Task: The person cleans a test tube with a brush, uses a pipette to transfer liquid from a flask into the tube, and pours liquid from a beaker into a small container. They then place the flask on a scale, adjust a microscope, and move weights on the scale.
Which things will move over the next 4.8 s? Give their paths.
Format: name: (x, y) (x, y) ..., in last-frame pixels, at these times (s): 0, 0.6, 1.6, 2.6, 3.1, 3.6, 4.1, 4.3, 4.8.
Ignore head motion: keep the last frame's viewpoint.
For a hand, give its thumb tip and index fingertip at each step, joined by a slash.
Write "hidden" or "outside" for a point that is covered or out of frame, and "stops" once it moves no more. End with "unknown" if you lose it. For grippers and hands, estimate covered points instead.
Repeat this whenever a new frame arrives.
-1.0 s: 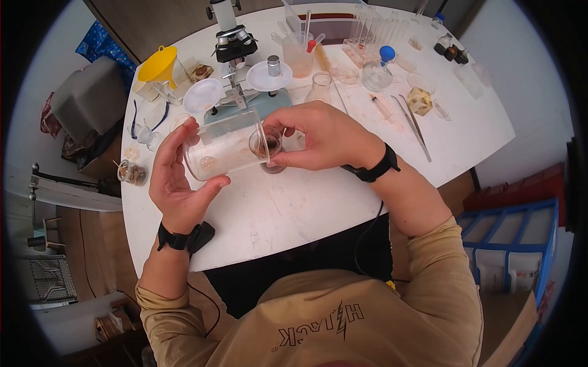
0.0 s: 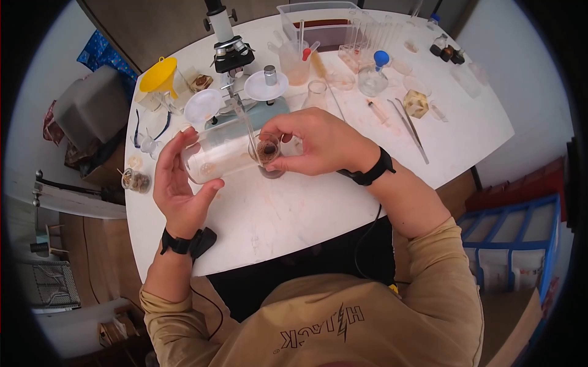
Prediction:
large clear glass beaker: (221, 151) (222, 137) (207, 155) stops
small glass beaker: (267, 155) (270, 148) (268, 144) (267, 149) (268, 148) (269, 141) (283, 110) (305, 77) (352, 88)
left hand: (223, 181)/(180, 131) (218, 172)/(184, 132) (223, 174)/(207, 138) (219, 177)/(191, 131) stops
right hand: (275, 167)/(271, 143) (279, 158)/(275, 136) (275, 153)/(273, 125) (276, 159)/(269, 130) (279, 159)/(268, 131) (275, 150)/(267, 130) (284, 112)/(285, 84) (305, 79)/(311, 52) (345, 80)/(356, 66)

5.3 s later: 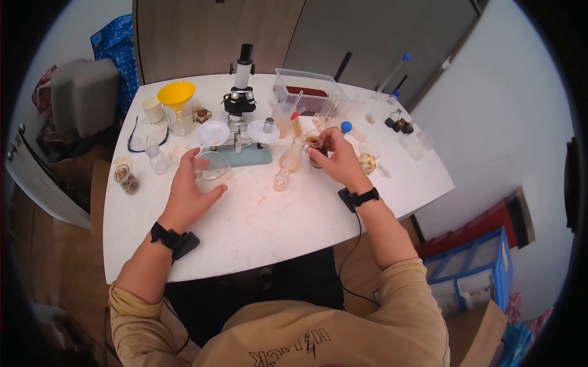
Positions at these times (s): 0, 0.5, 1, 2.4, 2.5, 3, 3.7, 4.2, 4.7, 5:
small glass beaker: (317, 150) (316, 141) (315, 140) (315, 136) (316, 137) (316, 136) (314, 134) stops
right hand: (310, 150)/(323, 142) (312, 151)/(324, 141) (312, 150)/(323, 141) (314, 146)/(322, 133) (314, 146)/(322, 133) (314, 146)/(320, 129) (314, 144)/(316, 127) (314, 143)/(315, 127) stops

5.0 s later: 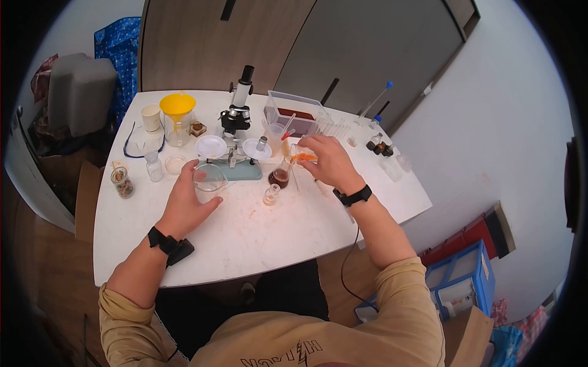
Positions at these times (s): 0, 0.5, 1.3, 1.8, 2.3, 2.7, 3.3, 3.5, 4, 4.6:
small glass beaker: (302, 154) (301, 153) (301, 152) (310, 147) (311, 166) (308, 167) (304, 171) stops
glass conical flask: (279, 174) (279, 174) (279, 174) (279, 174) (279, 174) (279, 174) (279, 174) (279, 174) (281, 175) (257, 131)
right hand: (303, 161)/(302, 146) (303, 161)/(301, 145) (301, 161)/(298, 145) (307, 157)/(315, 144) (309, 163)/(317, 155) (308, 167)/(316, 159) (314, 162)/(324, 148) (299, 164)/(304, 144) (286, 168)/(290, 153) (263, 116)/(271, 97)

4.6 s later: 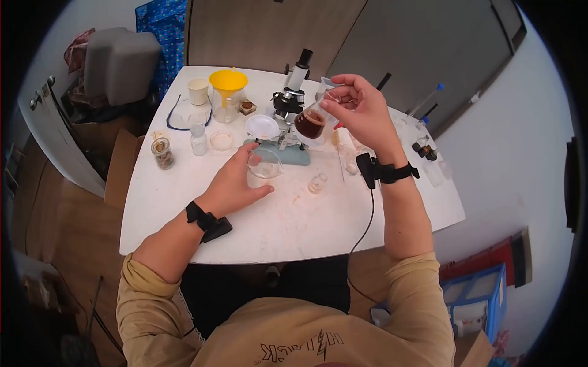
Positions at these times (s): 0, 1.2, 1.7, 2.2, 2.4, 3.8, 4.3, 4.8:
glass conical flask: (313, 117) (266, 120) stops
right hand: (324, 103)/(332, 84) (269, 107)/(278, 85) (282, 103)/(291, 83) (323, 122)/(324, 112) (322, 126)/(323, 117) (319, 130)/(317, 122) stops

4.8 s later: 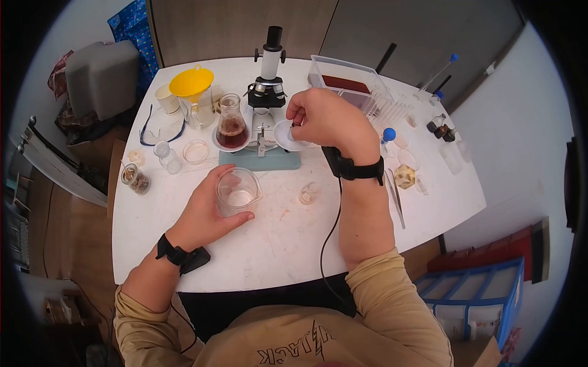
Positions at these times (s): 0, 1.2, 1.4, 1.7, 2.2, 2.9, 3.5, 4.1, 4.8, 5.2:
right hand: (301, 131)/(296, 121) (301, 131)/(296, 121) (301, 131)/(297, 121) (301, 131)/(297, 121) (301, 130)/(297, 121) (296, 133)/(295, 121) (296, 133)/(294, 121) (276, 120)/(277, 102) (247, 217)/(226, 180) (247, 218)/(229, 180)

